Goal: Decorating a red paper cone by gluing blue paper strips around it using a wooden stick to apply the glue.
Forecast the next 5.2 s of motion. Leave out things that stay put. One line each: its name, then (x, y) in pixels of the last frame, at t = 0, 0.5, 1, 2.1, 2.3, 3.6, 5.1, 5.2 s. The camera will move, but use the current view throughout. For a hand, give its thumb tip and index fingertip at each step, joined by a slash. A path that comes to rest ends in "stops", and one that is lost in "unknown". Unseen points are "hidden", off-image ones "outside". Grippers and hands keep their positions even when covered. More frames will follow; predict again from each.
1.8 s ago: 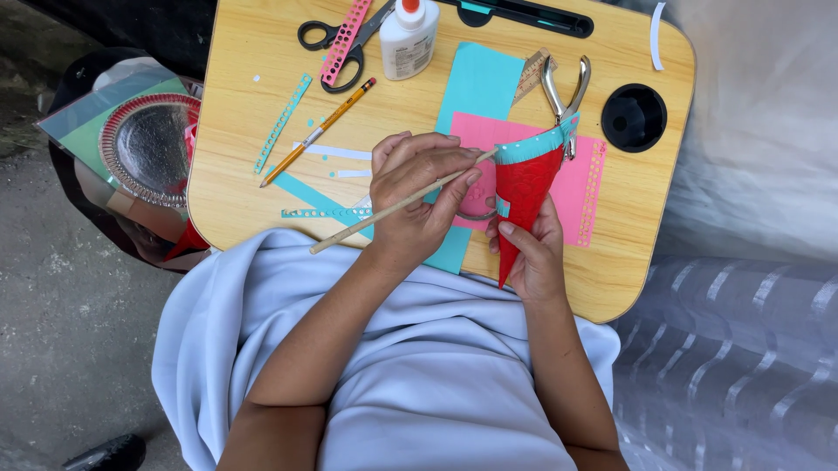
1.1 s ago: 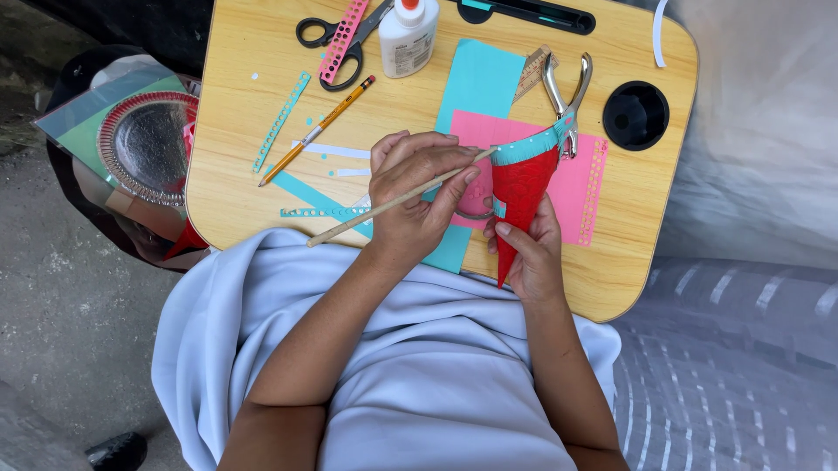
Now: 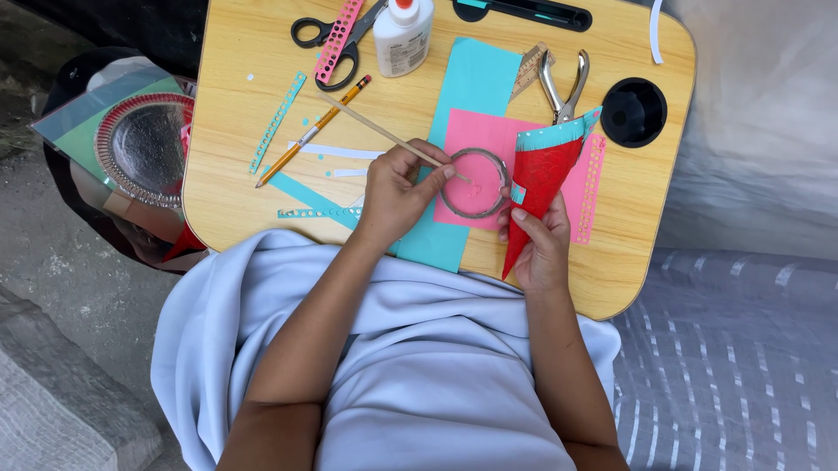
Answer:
red paper cone with blue trim: (541, 182) (542, 180) (540, 180) (515, 195) (508, 196) (502, 200) stops
thin wooden stick: (395, 139) (419, 152) (435, 160) (363, 166) (384, 212) (402, 231) (393, 228) (394, 230)
left hand: (453, 170)/(449, 163) (451, 166)/(448, 166) (461, 185)/(462, 179) (467, 176)/(467, 173) (473, 177)/(472, 175) (479, 178)/(474, 175) (476, 176)/(466, 175) (476, 175)/(466, 177)
right hand: (514, 212)/(531, 185) (514, 209)/(533, 187) (512, 208)/(530, 185) (492, 218)/(517, 187) (484, 223)/(511, 190) (475, 225)/(507, 191) stops

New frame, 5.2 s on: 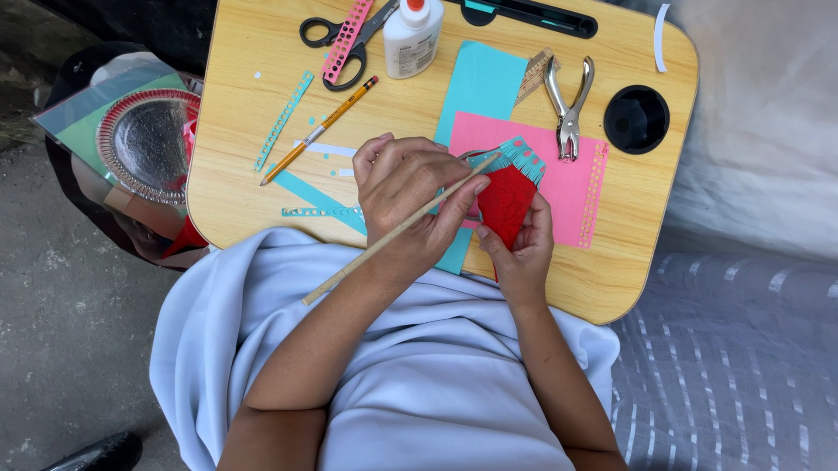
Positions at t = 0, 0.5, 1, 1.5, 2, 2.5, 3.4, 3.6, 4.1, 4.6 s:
red paper cone with blue trim: (507, 200) (508, 199) (510, 193) (514, 194) (546, 181) (544, 182) (520, 193) (513, 194) stops
thin wooden stick: (403, 228) (416, 240) (445, 245) (449, 253) (408, 143) (442, 170) (379, 161) (392, 186) (397, 199) (398, 200)
left hand: (487, 174)/(477, 176) (487, 182)/(482, 182) (484, 186)/(490, 193) (495, 199)/(500, 206) (465, 165)/(461, 163) (472, 179)/(470, 175) (465, 162)/(455, 154) (480, 166)/(472, 159) stops
right hand: (478, 225)/(515, 189) (478, 223)/(513, 189) (478, 226)/(509, 192) (482, 226)/(510, 192) (516, 206)/(545, 184) (513, 208)/(542, 186) (493, 222)/(520, 194) (486, 225)/(513, 195) (482, 224)/(513, 192) (484, 224)/(521, 191)

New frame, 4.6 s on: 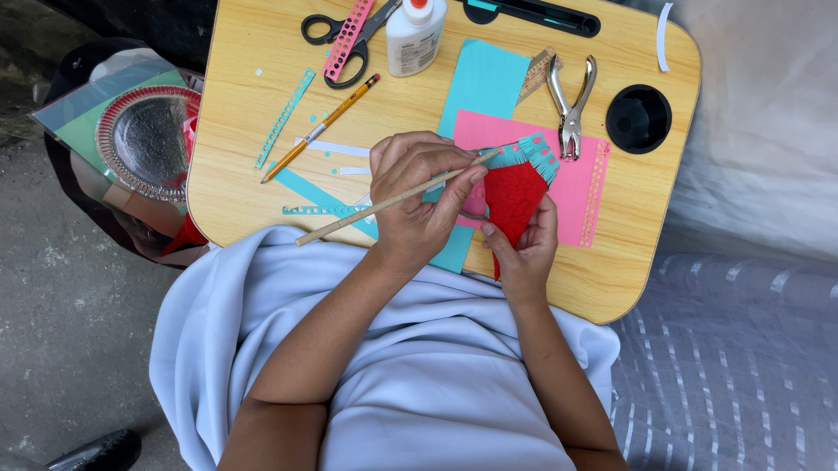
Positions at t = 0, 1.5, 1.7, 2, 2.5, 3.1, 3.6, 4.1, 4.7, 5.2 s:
red paper cone with blue trim: (515, 198) (483, 212) (484, 212) (486, 213) (485, 213) (484, 215) (491, 237) (497, 247) stops
thin wooden stick: (399, 198) (395, 208) (395, 209) (397, 207) (395, 205) (394, 210) (398, 223) (414, 251) stops
left hand: (483, 163)/(475, 159) (459, 175)/(458, 153) (459, 176)/(458, 153) (459, 178)/(458, 154) (461, 183)/(458, 152) (462, 184)/(459, 157) (482, 214)/(481, 185) (488, 224)/(491, 204) stops
right hand: (484, 222)/(522, 190) (467, 244)/(485, 204) (467, 242)/(486, 203) (468, 241)/(488, 201) (468, 247)/(485, 208) (467, 247)/(486, 204) (546, 218)/(537, 182) (535, 219)/(525, 205) (533, 214)/(532, 211) (531, 213)/(533, 211)

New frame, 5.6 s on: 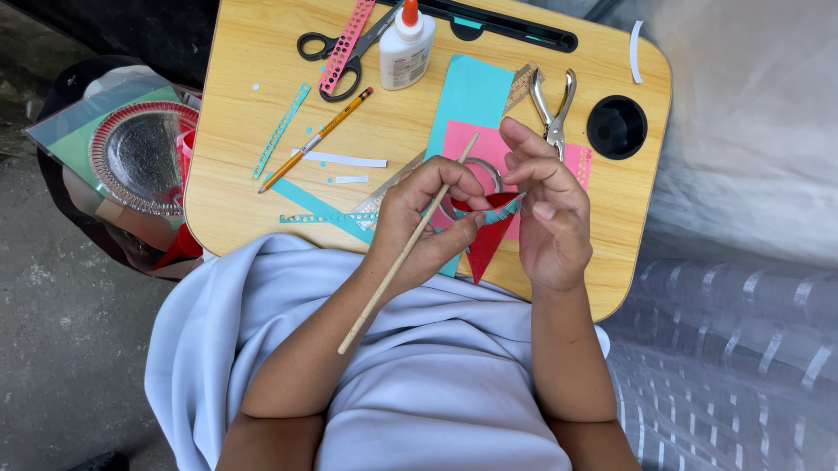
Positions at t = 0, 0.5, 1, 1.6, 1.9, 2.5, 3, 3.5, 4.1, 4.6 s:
red paper cone with blue trim: (487, 235) (480, 240) (480, 238) (480, 237) (481, 236) (483, 233) (482, 226) (478, 220) (480, 210) (527, 198)
thin wooden stick: (410, 243) (420, 250) (420, 250) (420, 249) (420, 248) (428, 251) (427, 252) (416, 239) (406, 234) (364, 156)
left hand: (479, 218)/(480, 197) (484, 216)/(485, 198) (482, 215)/(483, 196) (482, 214)/(484, 196) (481, 213)/(482, 192) (485, 210)/(487, 193) (477, 212)/(481, 193) (468, 195)/(469, 178) (463, 185)/(460, 157) (432, 146)/(445, 145)
right hand: (532, 209)/(507, 185) (497, 226)/(499, 207) (493, 220)/(501, 212) (489, 224)/(498, 207) (494, 223)/(500, 202) (491, 210)/(512, 189) (494, 200)/(519, 172) (530, 209)/(534, 206) (453, 243)/(481, 196) (494, 224)/(505, 205)

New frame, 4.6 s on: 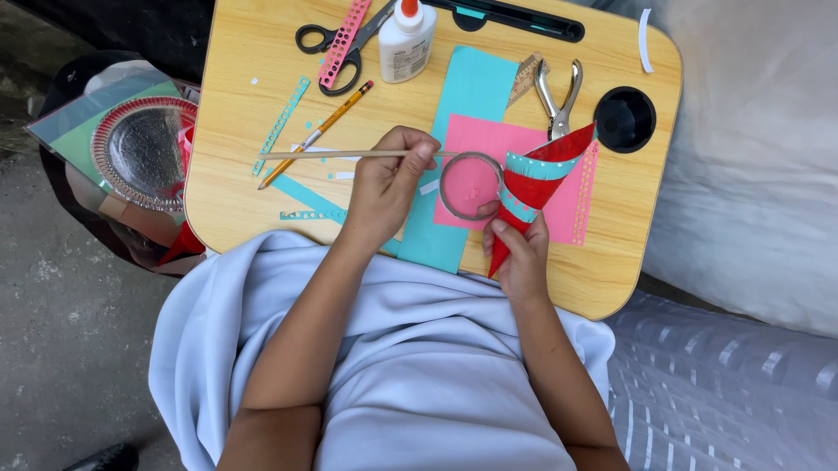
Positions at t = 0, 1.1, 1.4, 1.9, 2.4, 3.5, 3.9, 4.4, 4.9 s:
thin wooden stick: (360, 154) (462, 182) (415, 149) (405, 213) (425, 227) (426, 230) (417, 223) (426, 234) (446, 251)
left hand: (429, 144)/(443, 143) (475, 182)/(476, 180) (464, 167)/(462, 167) (490, 180)/(487, 170) (497, 185)/(493, 178) (498, 186)/(492, 179) (495, 187)/(486, 179) (497, 188)/(489, 182) (496, 196)/(500, 193)
right hand: (494, 222)/(506, 202) (530, 212)/(527, 197) (526, 214)/(527, 191) (498, 220)/(513, 191) (491, 223)/(513, 189) (490, 225)/(517, 195) stops

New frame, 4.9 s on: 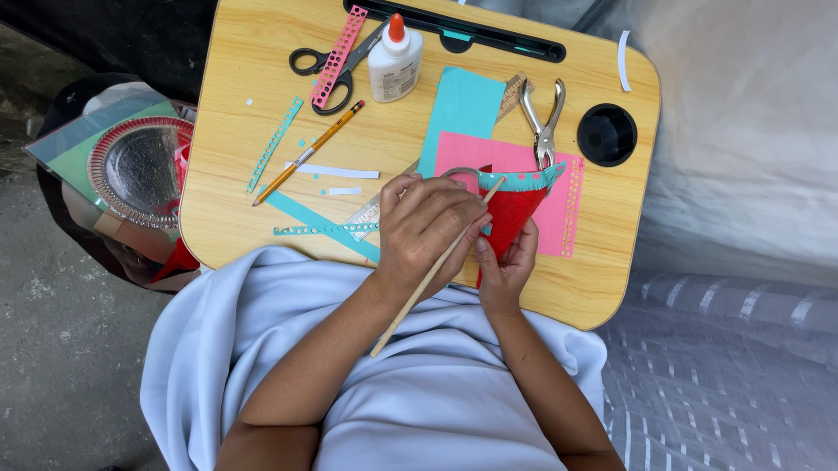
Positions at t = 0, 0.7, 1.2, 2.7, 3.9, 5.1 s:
red paper cone with blue trim: (511, 213) (505, 215) (502, 215) (498, 217) (472, 229) (476, 235)
thin wooden stick: (439, 266) (401, 232) (392, 229) (380, 172) (395, 225) (398, 228)
left hand: (486, 213)/(489, 209) (480, 200)/(470, 193) (476, 197)/(461, 196) (443, 176)/(442, 183) (443, 201)/(439, 175) (445, 202)/(443, 179)
right hand: (480, 237)/(511, 209) (479, 241)/(509, 212) (480, 241)/(511, 212) (481, 241)/(507, 210) (463, 261)/(477, 221) (446, 268)/(491, 226)

